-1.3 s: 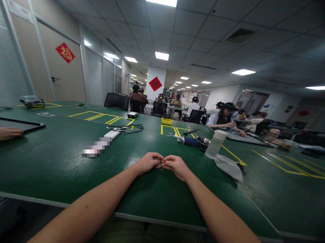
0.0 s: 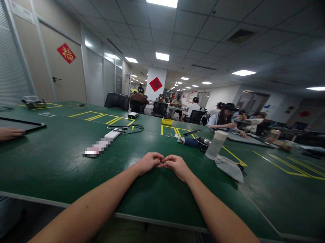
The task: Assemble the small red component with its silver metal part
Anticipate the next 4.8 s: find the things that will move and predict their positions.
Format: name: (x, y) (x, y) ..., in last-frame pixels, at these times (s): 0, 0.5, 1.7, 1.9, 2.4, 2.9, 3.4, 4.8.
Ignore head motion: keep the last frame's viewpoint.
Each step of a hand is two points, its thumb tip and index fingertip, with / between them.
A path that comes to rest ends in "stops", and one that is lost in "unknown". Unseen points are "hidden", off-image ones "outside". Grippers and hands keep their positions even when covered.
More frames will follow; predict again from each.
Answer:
small red component: (165, 163) (165, 163) (165, 161) (166, 160) (164, 162) (164, 163) (163, 162) (207, 169)
left hand: (161, 164)/(166, 160) (161, 164)/(165, 160) (162, 162)/(163, 156) (161, 163)/(163, 159) (160, 163)/(163, 158) (162, 162)/(165, 161) (162, 161)/(164, 157) (159, 158)/(160, 158)
right hand: (166, 163)/(165, 161) (165, 164)/(165, 160) (166, 163)/(165, 158) (166, 163)/(165, 157) (165, 163)/(165, 160) (164, 165)/(166, 161) (164, 165)/(160, 158) (229, 160)/(220, 159)

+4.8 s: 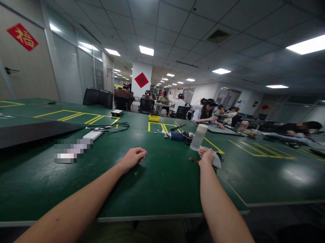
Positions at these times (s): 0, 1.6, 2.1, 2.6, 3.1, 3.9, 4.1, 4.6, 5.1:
small red component: hidden hidden hidden (182, 158) (149, 164) (146, 164) (145, 162) hidden hidden
left hand: (146, 154)/(147, 154) (146, 155)/(147, 156) (147, 155)/(148, 156) (147, 154)/(147, 155) (142, 158)/(146, 158) (141, 167)/(141, 167) (140, 164)/(143, 164) (141, 159)/(144, 160) (145, 161)/(148, 159)

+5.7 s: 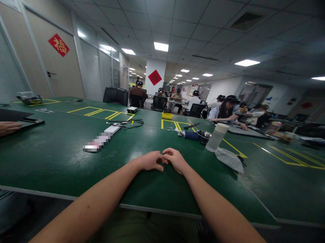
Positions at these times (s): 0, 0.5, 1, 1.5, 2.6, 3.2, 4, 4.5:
left hand: (162, 170)/(165, 164) (163, 168)/(165, 166) (160, 157)/(162, 156) stops

